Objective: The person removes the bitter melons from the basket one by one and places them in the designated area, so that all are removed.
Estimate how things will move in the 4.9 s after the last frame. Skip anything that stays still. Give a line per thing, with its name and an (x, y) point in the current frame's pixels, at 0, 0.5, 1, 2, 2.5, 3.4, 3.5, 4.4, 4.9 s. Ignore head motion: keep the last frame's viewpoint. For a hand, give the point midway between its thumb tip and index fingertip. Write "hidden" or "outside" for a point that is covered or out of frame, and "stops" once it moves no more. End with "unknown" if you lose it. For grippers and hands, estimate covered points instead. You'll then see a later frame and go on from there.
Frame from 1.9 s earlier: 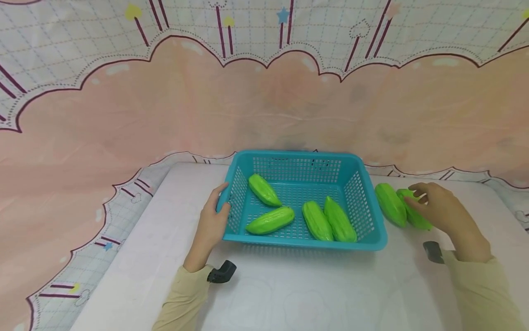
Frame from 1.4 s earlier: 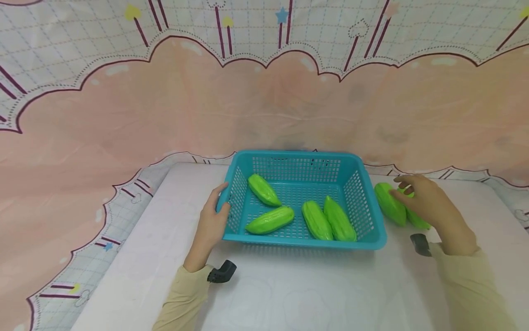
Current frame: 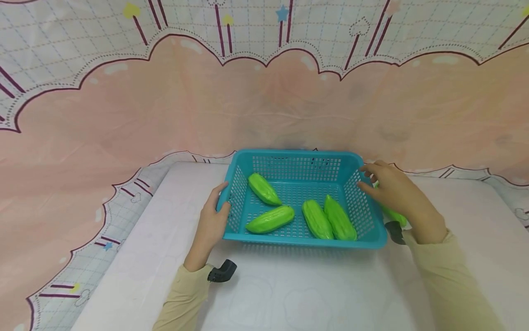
right hand: (353, 179) (342, 180) (330, 182) (304, 188) (294, 193) (283, 202) (281, 204) (271, 211) (269, 216)

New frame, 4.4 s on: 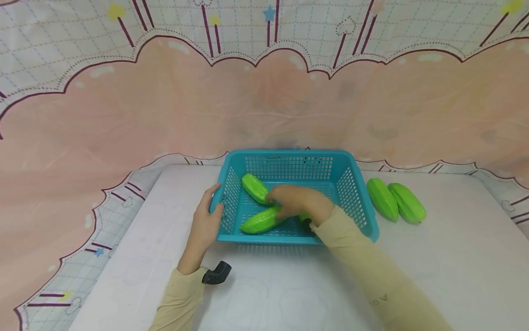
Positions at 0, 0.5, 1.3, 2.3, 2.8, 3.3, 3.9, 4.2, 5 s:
green bitter melon: (264, 220) (265, 220) (264, 219) (269, 212) (277, 208) (287, 206) (296, 201) (304, 199) (322, 192)
right hand: (264, 211) (263, 216) (263, 216) (270, 209) (279, 207) (289, 205) (299, 201) (305, 200) (325, 196)

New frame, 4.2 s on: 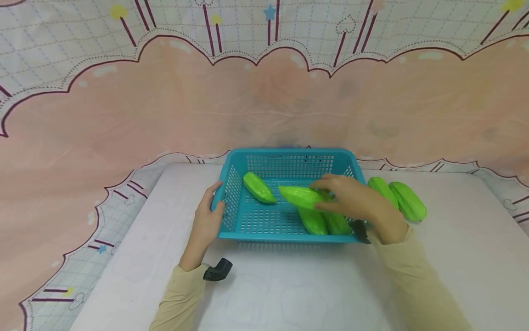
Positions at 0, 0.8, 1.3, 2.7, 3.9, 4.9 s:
green bitter melon: (304, 198) (322, 191) (335, 189) (363, 185) (398, 185) (422, 186)
right hand: (306, 199) (325, 194) (339, 193) (365, 190) (397, 190) (423, 189)

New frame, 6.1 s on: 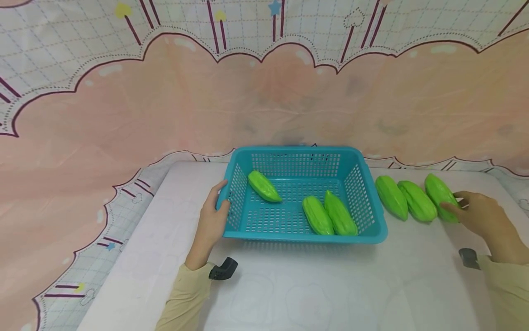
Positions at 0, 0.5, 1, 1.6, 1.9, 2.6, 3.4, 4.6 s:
right hand: (443, 200) (442, 200) (440, 198) (433, 188) (422, 186) (393, 181) (371, 176) (335, 165)

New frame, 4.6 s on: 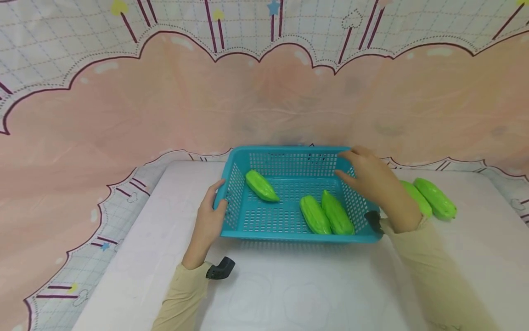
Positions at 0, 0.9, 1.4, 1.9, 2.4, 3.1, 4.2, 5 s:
right hand: (332, 165) (301, 169) (288, 173) (276, 176) (268, 178) (257, 178) (253, 181) (255, 177)

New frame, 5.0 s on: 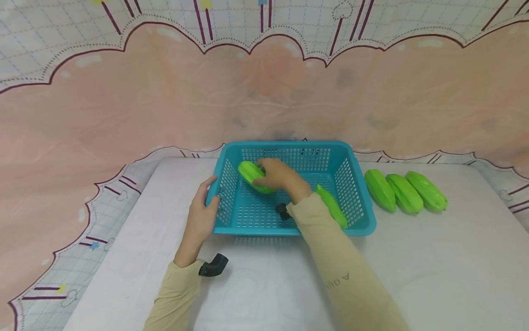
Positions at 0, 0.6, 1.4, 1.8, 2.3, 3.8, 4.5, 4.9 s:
green bitter melon: (255, 177) (261, 177) (273, 173) (280, 173) (288, 173) (322, 177) (338, 180) (345, 181)
right hand: (248, 173) (254, 174) (268, 172) (275, 172) (284, 173) (321, 177) (336, 181) (344, 182)

